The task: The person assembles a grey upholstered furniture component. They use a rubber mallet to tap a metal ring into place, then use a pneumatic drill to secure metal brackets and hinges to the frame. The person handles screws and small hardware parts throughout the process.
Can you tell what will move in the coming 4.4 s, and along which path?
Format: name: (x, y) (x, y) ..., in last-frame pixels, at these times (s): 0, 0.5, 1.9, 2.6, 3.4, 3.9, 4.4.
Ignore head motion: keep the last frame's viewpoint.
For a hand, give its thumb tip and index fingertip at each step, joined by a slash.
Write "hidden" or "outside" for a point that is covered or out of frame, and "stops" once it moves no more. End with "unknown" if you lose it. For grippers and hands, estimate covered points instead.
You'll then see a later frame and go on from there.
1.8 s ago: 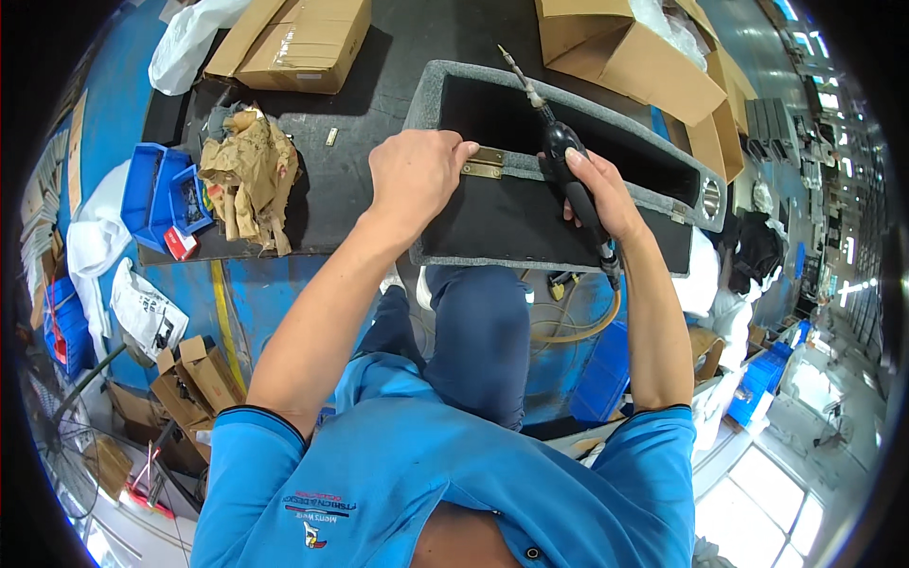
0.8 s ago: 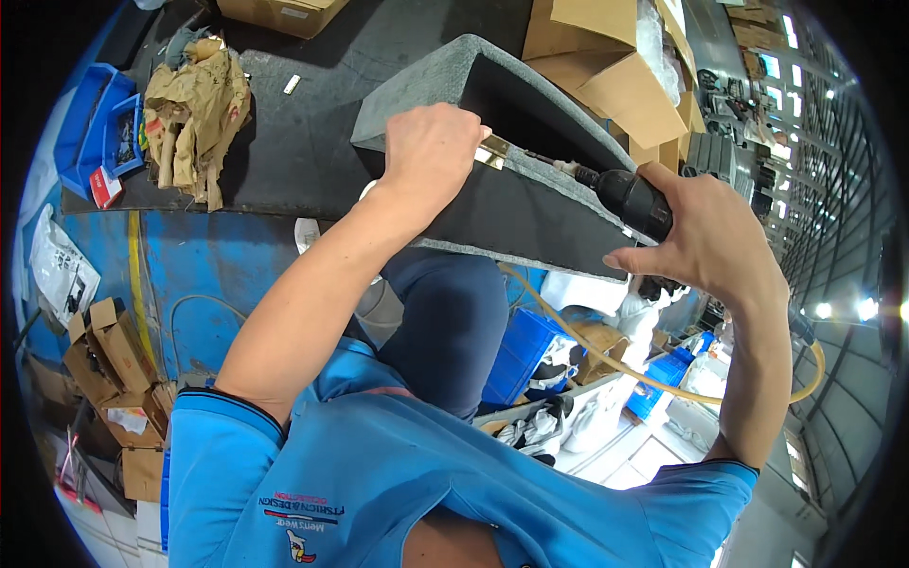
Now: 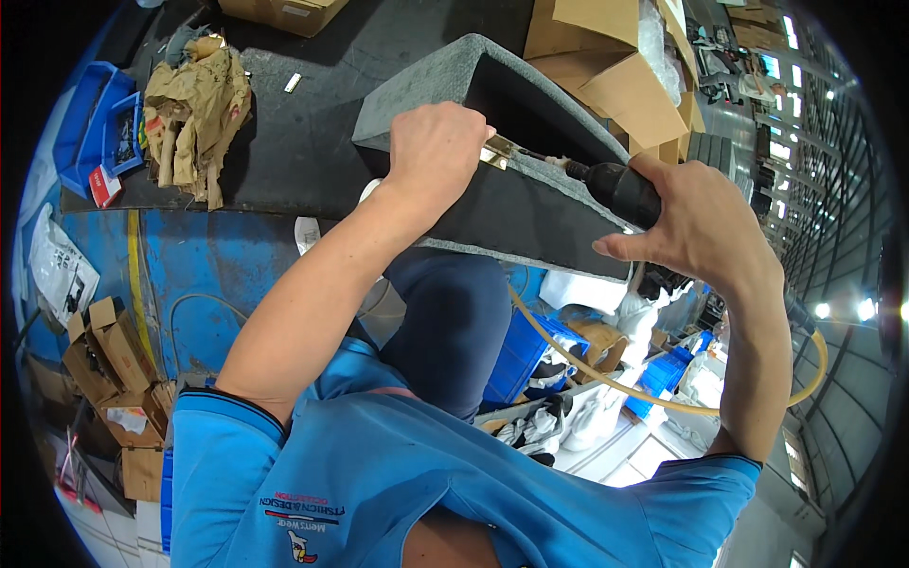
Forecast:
black pneumatic screwdriver: (625, 193) (614, 178) (638, 281) (667, 349) (657, 232) (658, 235) (648, 229)
grey upholstered armrest box with hinged lid: (504, 163) (504, 165) (527, 169) (541, 158) (495, 159) (535, 195) (541, 169)
left hand: (490, 132)/(463, 138) (490, 131)/(464, 138) (431, 249)/(452, 207) (592, 81)/(558, 56) (638, 168)/(622, 153) (631, 182)/(620, 166) (626, 142)/(602, 131)
right hand: (614, 247)/(643, 187) (611, 234)/(640, 175) (633, 306)/(637, 292) (672, 354)/(654, 352) (672, 234)/(646, 220) (674, 243)/(641, 231) (661, 232)/(633, 223)

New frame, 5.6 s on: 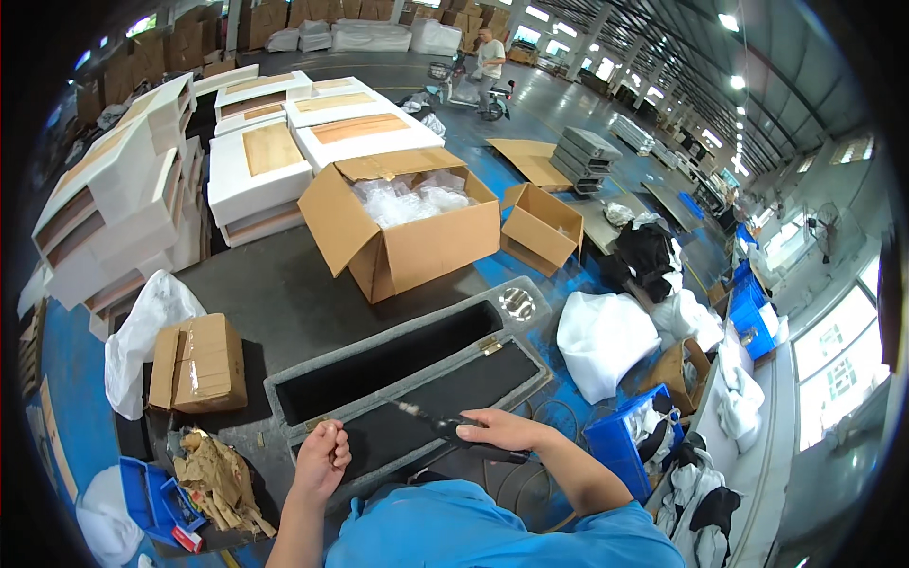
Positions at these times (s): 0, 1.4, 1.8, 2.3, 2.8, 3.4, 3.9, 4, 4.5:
black pneumatic screwdriver: (462, 430) (412, 440) (394, 429) (378, 408) (339, 409) (332, 410) (332, 414) (324, 417) (320, 418)
left hand: (327, 425)/(336, 426) (320, 409)/(331, 410) (327, 410)/(342, 408) (339, 409)/(349, 406) (327, 419)/(338, 412) (327, 419)/(338, 415) (318, 416)/(333, 441) (311, 413)/(321, 452) (305, 415)/(320, 448)
right hand: (458, 435)/(454, 433) (416, 473)/(413, 429) (400, 478)/(412, 421) (390, 457)/(388, 398) (361, 443)/(349, 390) (355, 443)/(337, 392) (362, 446)/(330, 394) (360, 445)/(327, 397) (354, 448)/(323, 398)

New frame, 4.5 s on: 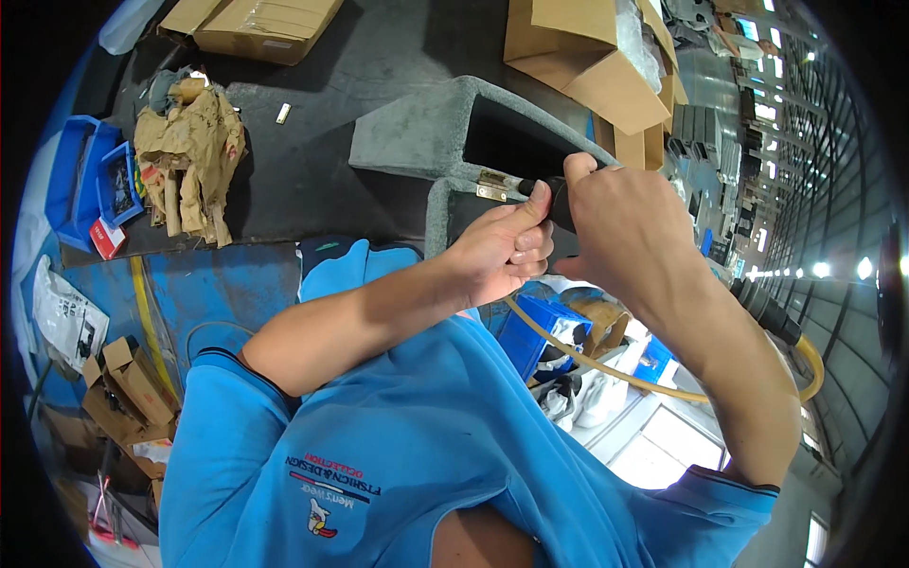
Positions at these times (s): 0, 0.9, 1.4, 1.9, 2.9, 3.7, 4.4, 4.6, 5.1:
black pneumatic screwdriver: (564, 203) (635, 277) (630, 275) (636, 282) (628, 287) (648, 277) (653, 270) stops
left hand: (535, 177)/(524, 229) (546, 169)/(551, 192) (607, 217)/(600, 221) (614, 212)/(609, 215) (607, 218)/(607, 223) stops
right hand: (573, 265)/(600, 195) (631, 302)/(629, 271) (634, 293)/(621, 266) (641, 297)/(625, 277) (623, 312)/(626, 274) (638, 302)/(649, 268) (642, 298)/(656, 268) stops

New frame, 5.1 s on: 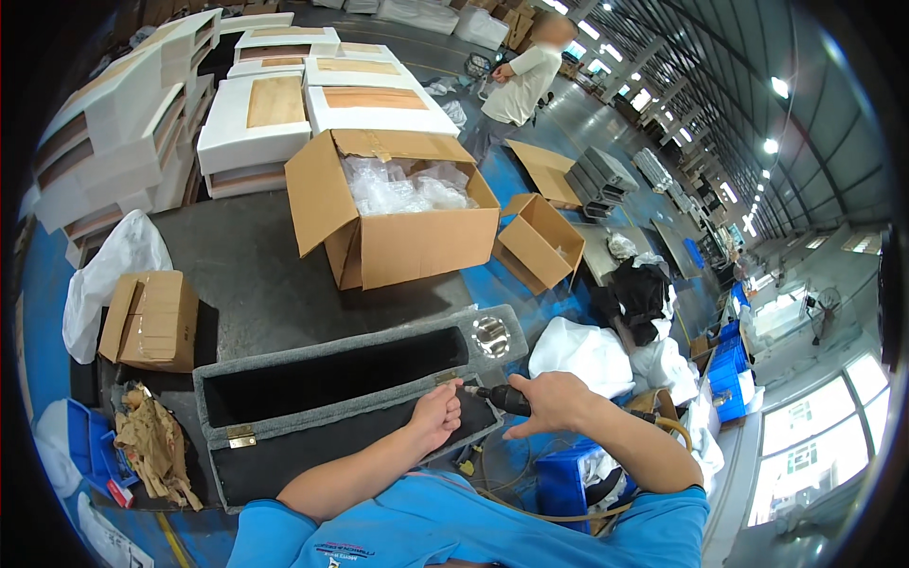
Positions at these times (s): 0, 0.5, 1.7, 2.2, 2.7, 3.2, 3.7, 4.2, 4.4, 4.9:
right hand: (511, 439)/(526, 392) (509, 438)/(524, 392) (509, 439)/(521, 391) (509, 438)/(522, 392) (509, 439)/(522, 393) (506, 438)/(519, 390) (507, 438)/(520, 390) (505, 438)/(514, 381) (506, 436)/(513, 380) (518, 428)/(518, 372)

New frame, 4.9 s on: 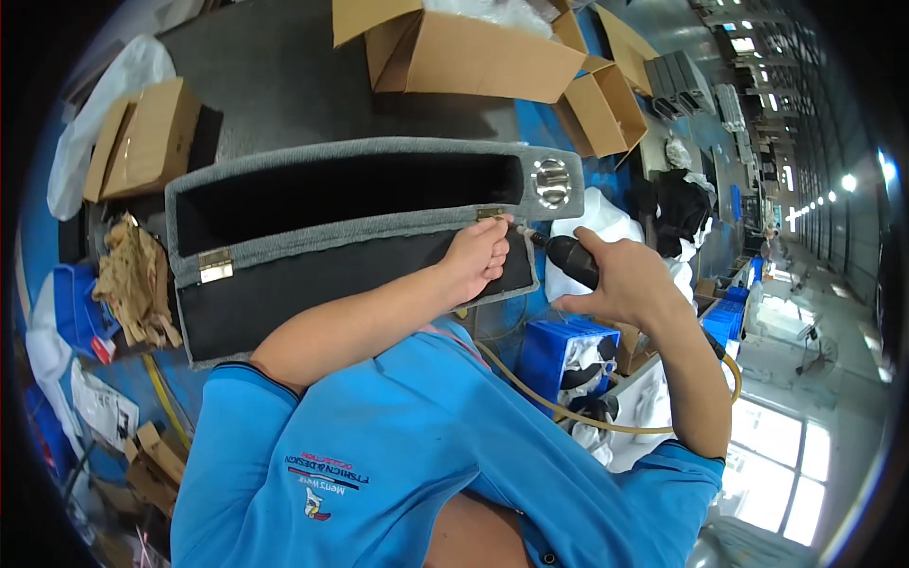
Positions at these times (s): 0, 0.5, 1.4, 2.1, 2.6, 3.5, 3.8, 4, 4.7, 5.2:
black pneumatic screwdriver: (572, 260) (571, 246) (566, 223) (557, 220) (606, 250) (561, 311) (581, 269) (587, 254) (337, 355) (296, 413)
left hand: (505, 223)/(512, 223) (506, 221)/(513, 218) (532, 207)/(521, 247) (527, 203)/(516, 248) (480, 227)/(470, 229) (275, 178)/(291, 194) (122, 352)/(131, 356) (138, 388)/(142, 386) (139, 332)/(141, 324) (164, 256)/(164, 262)
right hand: (567, 307)/(583, 239) (569, 292)/(589, 235) (569, 267)/(582, 207) (558, 269)/(571, 203) (596, 262)/(604, 251) (577, 298)/(565, 298) (601, 257)/(582, 252) (606, 250)/(581, 231) (274, 425)/(297, 379) (261, 442)/(272, 422)

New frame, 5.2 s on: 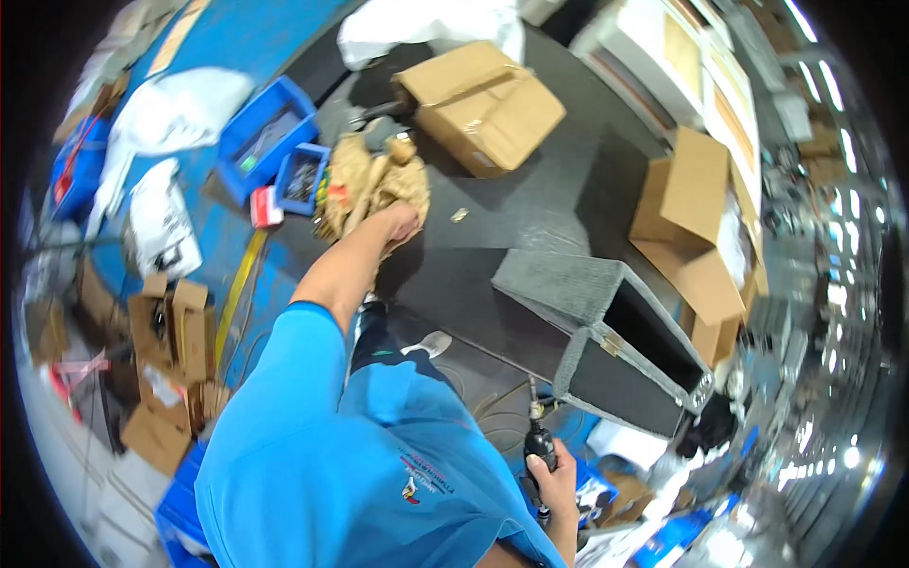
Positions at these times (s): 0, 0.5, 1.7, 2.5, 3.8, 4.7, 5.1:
black pneumatic screwdriver: (540, 447) (493, 443) (512, 247) (441, 207) stops
left hand: (416, 210)/(416, 217) (410, 212)/(412, 219) (476, 292)/(471, 288) (401, 211)/(398, 218) (306, 184)/(294, 185) (598, 326)/(601, 321) (598, 314)/(596, 309)
right hand: (525, 459)/(533, 448) (479, 453)/(490, 443) (490, 235)/(509, 232) (478, 433)/(485, 429) (487, 431)/(488, 434) (556, 435)/(558, 425) (576, 449)/(587, 436)

